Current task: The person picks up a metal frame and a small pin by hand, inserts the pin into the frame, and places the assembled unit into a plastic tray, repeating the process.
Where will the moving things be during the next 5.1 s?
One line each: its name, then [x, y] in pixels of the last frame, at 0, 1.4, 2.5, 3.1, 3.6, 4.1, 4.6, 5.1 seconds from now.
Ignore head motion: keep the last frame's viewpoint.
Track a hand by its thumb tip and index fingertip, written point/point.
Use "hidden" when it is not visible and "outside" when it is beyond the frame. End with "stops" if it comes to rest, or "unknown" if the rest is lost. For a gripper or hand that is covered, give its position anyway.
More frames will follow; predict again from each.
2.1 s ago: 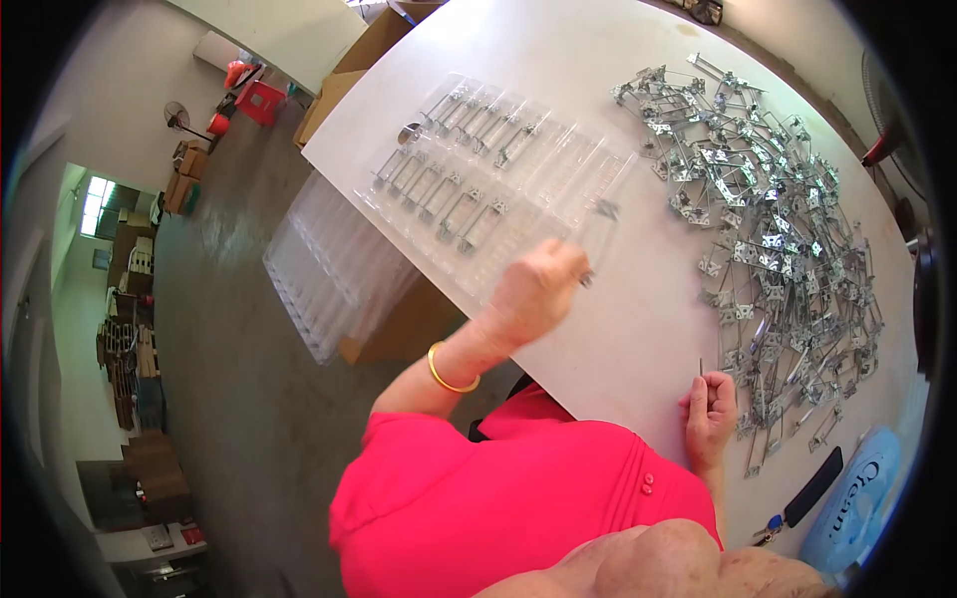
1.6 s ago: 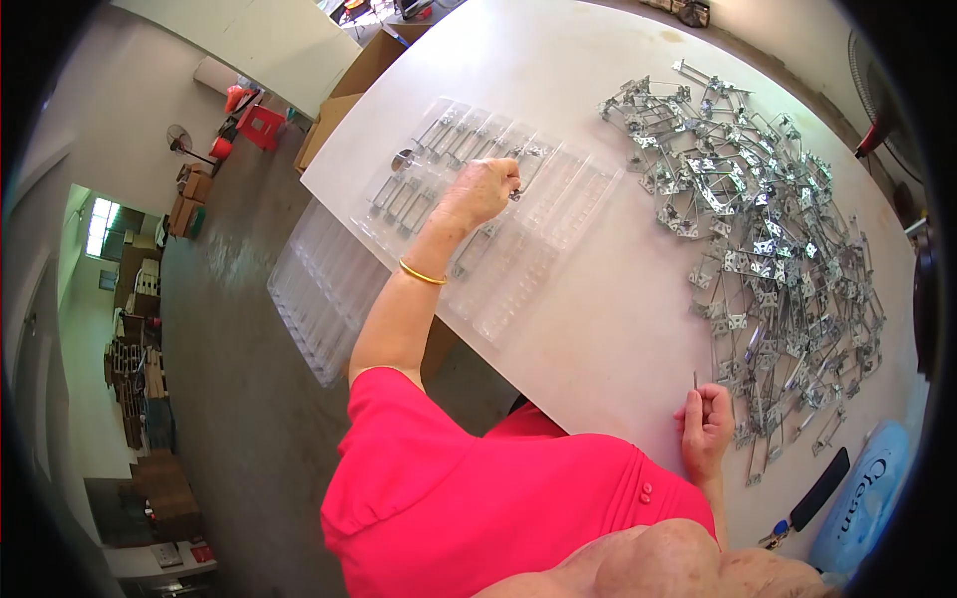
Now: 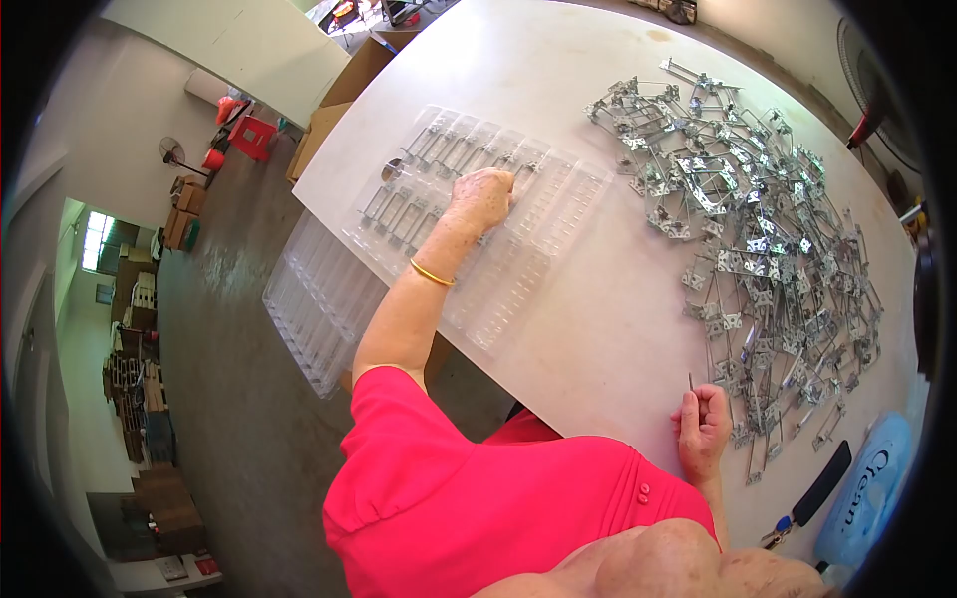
metal frame with end plates: hidden hidden [712, 270] [653, 354] [642, 380] [672, 361] [643, 360] [659, 391]
small metal pin: hidden [688, 385] hidden [715, 381] stops
left hand: [509, 197]/[506, 194] [643, 219]/[640, 214] [680, 272]/[687, 249] [636, 357]/[657, 334] [636, 365]/[648, 366] [654, 352]/[672, 350] [616, 360]/[641, 347] [647, 407]/[652, 400]

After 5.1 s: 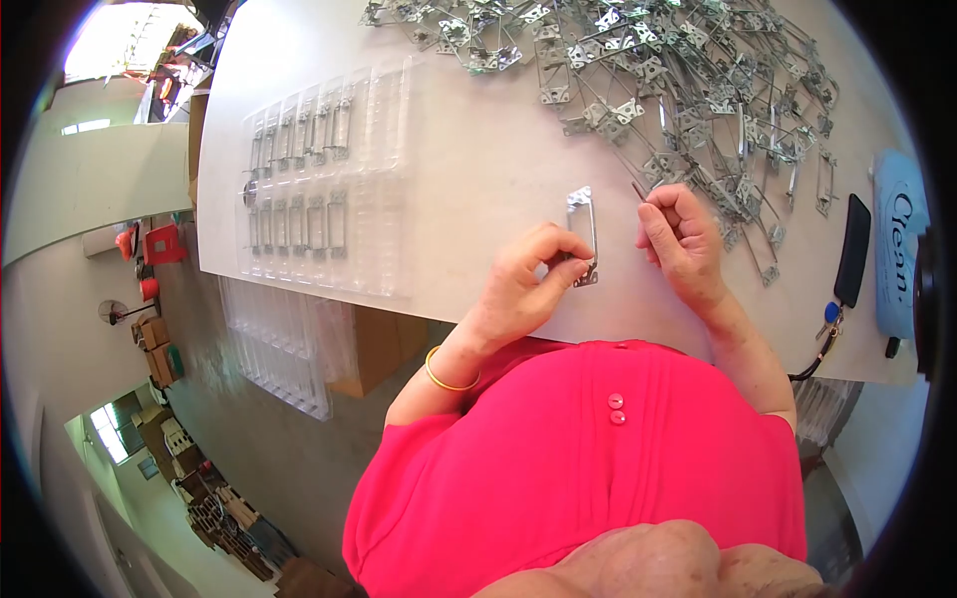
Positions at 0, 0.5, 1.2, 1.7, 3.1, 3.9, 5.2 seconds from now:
metal frame with end plates: [582, 236] [596, 243] [600, 212] [597, 200] [608, 233] [589, 199] [588, 207]
small metal pin: [639, 191] [625, 186] [653, 150] [644, 181] [649, 225] [636, 191] [637, 192]
left hand: [579, 261]/[579, 250] [558, 238]/[571, 244] [575, 191]/[576, 215] [570, 200]/[572, 219] [591, 257]/[584, 252] [561, 198]/[577, 212] [574, 220]/[568, 232]
right hand: [648, 211]/[649, 212] [636, 203]/[637, 202] [656, 171]/[654, 169] [656, 201]/[659, 196] [650, 206]/[649, 211] [647, 198]/[641, 206] [651, 192]/[640, 182]

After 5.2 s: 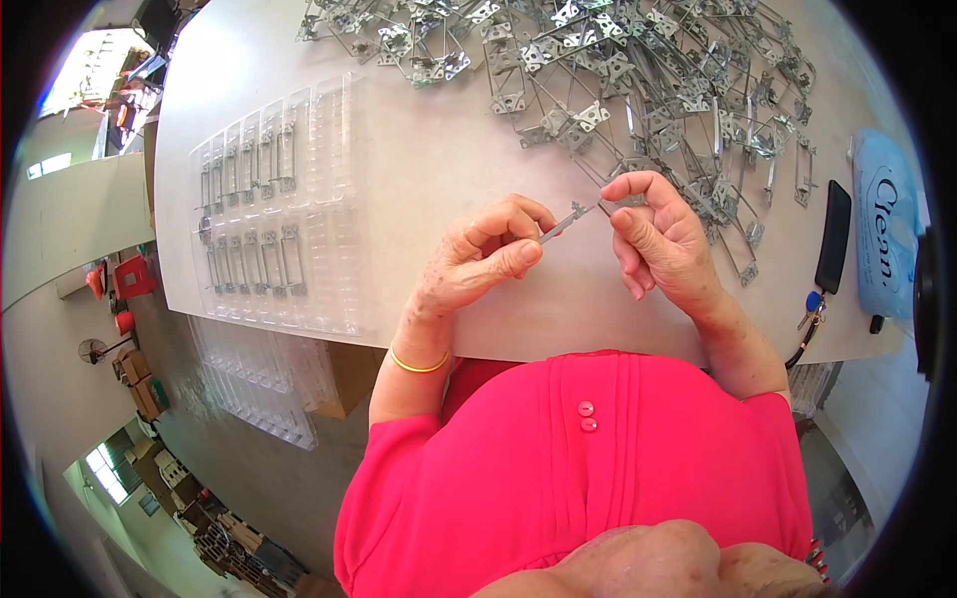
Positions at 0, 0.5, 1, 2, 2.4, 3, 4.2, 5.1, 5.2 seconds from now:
metal frame with end plates: [552, 232] [567, 242] [573, 286] [536, 217] [546, 218] [559, 228] [540, 233] [549, 244] [547, 246]
small metal pin: [606, 211] [617, 233] [621, 261] [591, 224] [600, 213] [601, 223] [587, 236] stops
left hand: [537, 249]/[532, 260] [545, 263]/[534, 270] [554, 301]/[541, 296] [508, 215]/[515, 234] [520, 220]/[527, 238] [543, 244]/[546, 254] [521, 259]/[555, 215] [540, 232]/[562, 248] [541, 233]/[560, 248]
right hand: [620, 211]/[608, 197] [624, 206]/[596, 217] [619, 221]/[618, 238] [612, 245]/[606, 229] [618, 236]/[616, 216] [612, 244]/[612, 232] [595, 253]/[588, 252] [605, 252]/[591, 191] [606, 250]/[590, 194]

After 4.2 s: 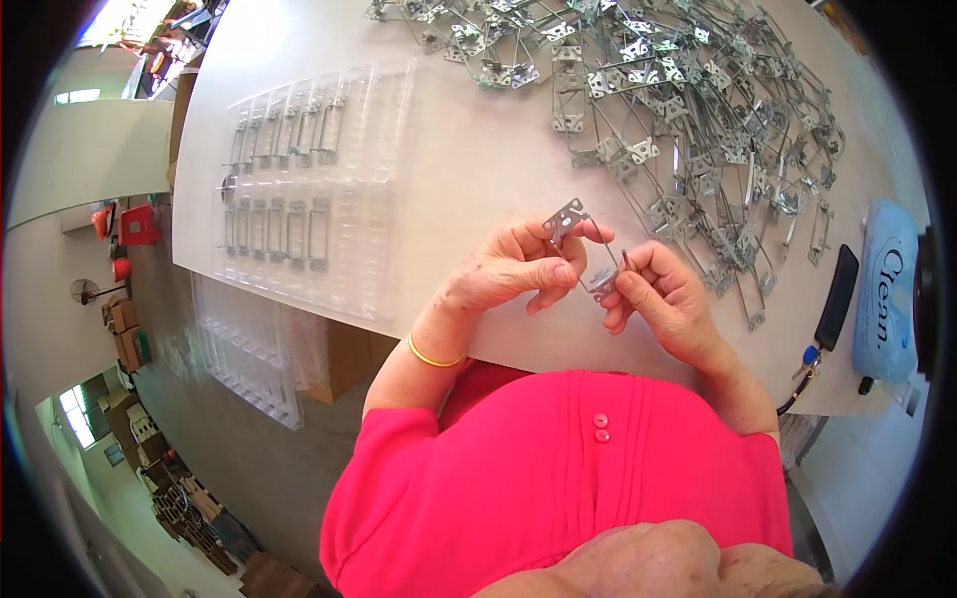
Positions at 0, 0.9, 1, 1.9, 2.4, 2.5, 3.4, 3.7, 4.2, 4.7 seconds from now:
metal frame with end plates: [583, 250] [590, 262] [588, 263] [593, 259] [596, 267] [599, 276] [598, 321] [598, 305] [588, 277] [607, 271]
small metal pin: [625, 260] [631, 258] [631, 259] [634, 259] [634, 262] [630, 260] [659, 262] [664, 239] [664, 238] [654, 236]
left hand: [566, 270]/[599, 235] [588, 248]/[599, 267] [588, 249]/[597, 267] [591, 256]/[595, 266] [593, 277]/[596, 269] [596, 286]/[598, 274] [595, 335]/[594, 310] [590, 267]/[597, 286] [586, 247]/[587, 255] [606, 299]/[614, 250]
right hand: [630, 277]/[623, 275] [641, 277]/[635, 218] [643, 275]/[632, 222] [645, 277]/[630, 227] [646, 282]/[626, 232] [644, 282]/[623, 233] [656, 256]/[657, 262] [670, 248]/[663, 254] [673, 242]/[663, 242] [655, 245]/[649, 254]

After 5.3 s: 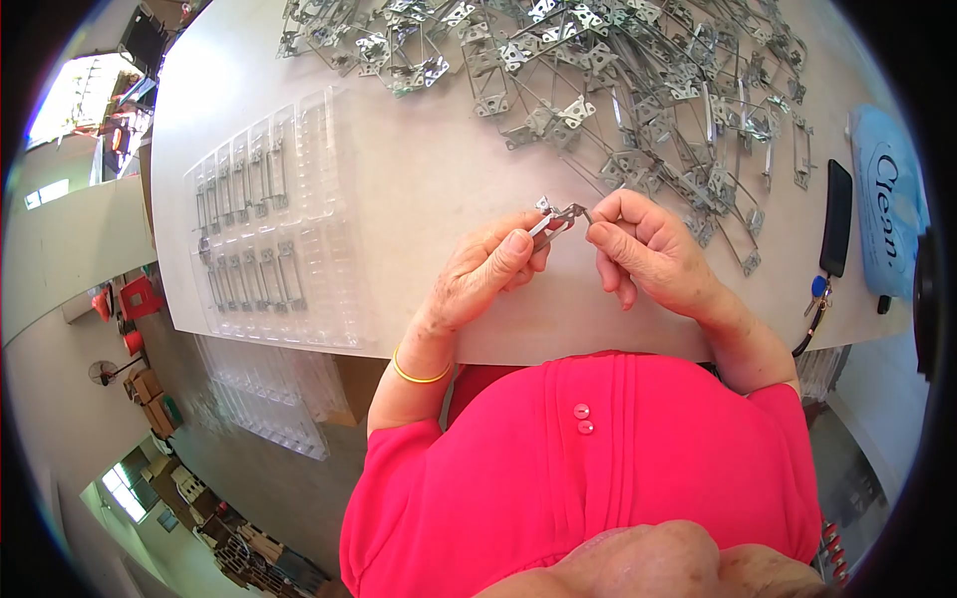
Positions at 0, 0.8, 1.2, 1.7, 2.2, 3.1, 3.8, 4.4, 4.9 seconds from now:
metal frame with end plates: [543, 232] [557, 259] [547, 259] [535, 245] [538, 236] [550, 257] [540, 268] [531, 277] [523, 259]
small metal pin: [588, 218] [604, 268] [620, 224] [591, 226] [589, 226] [573, 234] [573, 246] stops
left hand: [523, 231]/[560, 221] [551, 275]/[560, 257] [540, 264]/[570, 272] [522, 230]/[564, 238] [526, 231]/[559, 229] [558, 274]/[562, 232] [559, 281]/[562, 235] [536, 274]/[546, 240] [517, 266]/[501, 237]
right hand: [599, 227]/[597, 236] [603, 225]/[590, 238] [630, 195]/[628, 208] [616, 239]/[627, 225] [605, 245]/[613, 224] [614, 251]/[574, 222] [591, 256]/[577, 242] [584, 261]/[582, 252] [580, 262]/[581, 255]

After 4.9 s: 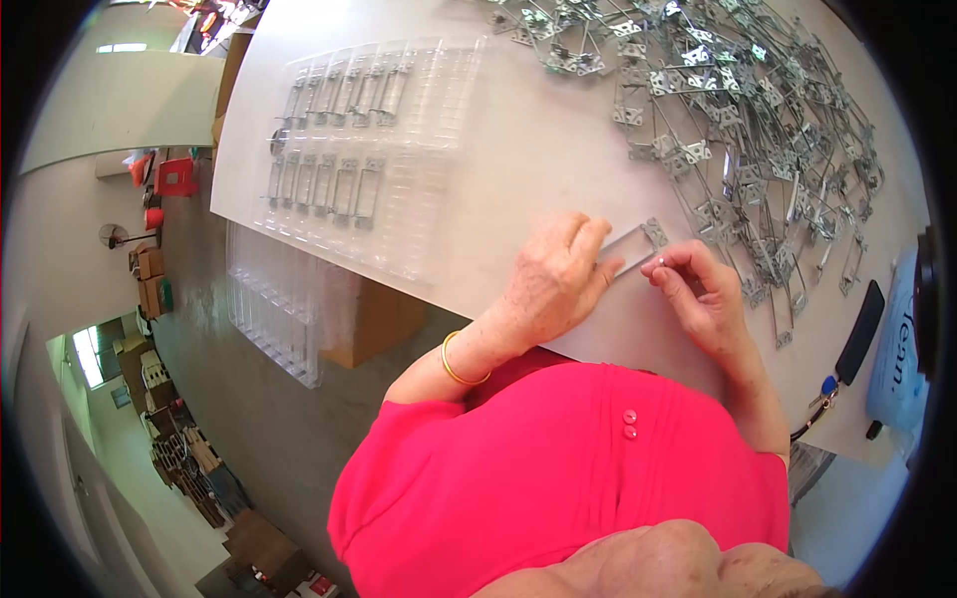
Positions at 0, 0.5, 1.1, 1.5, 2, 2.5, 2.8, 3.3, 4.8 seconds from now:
metal frame with end plates: [625, 251] [595, 256] [375, 209] [390, 204] [395, 201] [396, 199] [391, 203] stops
small metal pin: [659, 262] [675, 246] stops
left hand: [607, 259]/[607, 227] [577, 274]/[568, 269] [357, 223]/[352, 224] [377, 225]/[371, 226] [383, 220]/[376, 220] [385, 220]/[379, 221] [393, 217]/[383, 216] [491, 234]/[482, 237] [565, 59]/[566, 50]
right hand: [660, 277]/[664, 271] [670, 257]/[674, 253] [675, 251]/[675, 247] unknown

